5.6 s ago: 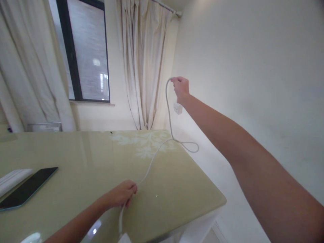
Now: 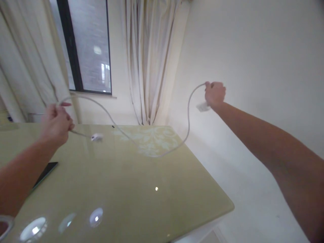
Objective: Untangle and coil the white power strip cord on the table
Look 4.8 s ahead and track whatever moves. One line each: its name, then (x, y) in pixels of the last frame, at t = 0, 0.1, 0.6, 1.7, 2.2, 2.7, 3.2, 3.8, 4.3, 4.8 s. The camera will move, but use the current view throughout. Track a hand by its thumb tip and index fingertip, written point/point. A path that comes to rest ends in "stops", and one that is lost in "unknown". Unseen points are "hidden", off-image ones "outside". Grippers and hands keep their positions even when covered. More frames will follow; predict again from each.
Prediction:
white power strip with cord: (151, 155) (142, 125) (143, 126) (149, 177) (140, 184) (126, 178) (139, 125) (123, 141) (115, 137) (112, 139)
right hand: (204, 88)/(205, 94) (207, 78)/(209, 82) (161, 139)/(160, 143) (165, 147)/(163, 149) (158, 154)/(150, 150) (140, 152)/(147, 154) (141, 129)/(136, 138) (148, 124)/(149, 130) (152, 122)/(152, 127) (146, 127)/(147, 129)

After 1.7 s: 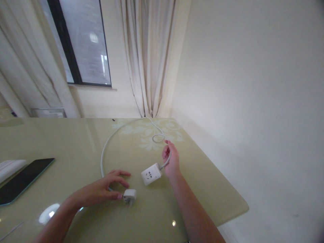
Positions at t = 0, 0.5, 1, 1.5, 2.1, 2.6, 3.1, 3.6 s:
white power strip with cord: (151, 173) (141, 181) (125, 176) (137, 117) (119, 136) (109, 131) (106, 133) (114, 122)
left hand: (121, 197)/(128, 189) (98, 153)/(99, 162) (83, 138)/(93, 138) (134, 121)/(141, 126) (144, 128)/(142, 122) (140, 130)/(134, 128) (138, 126)/(136, 124) (125, 118)/(125, 117)
right hand: (168, 141)/(166, 143) (161, 148)/(152, 144) (140, 147)/(148, 149) (139, 121)/(134, 131) (147, 115)/(149, 122) (152, 113)/(153, 118) (146, 118)/(148, 121) (135, 139)/(130, 131)

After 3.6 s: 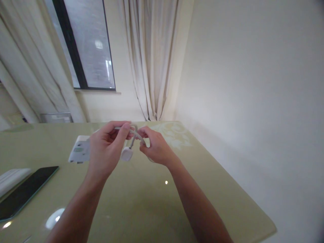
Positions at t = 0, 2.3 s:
white power strip with cord: (119, 129) (137, 143)
left hand: (131, 125)/(130, 123) (70, 61)/(79, 58)
right hand: (141, 146)/(136, 138) (226, 48)/(202, 59)

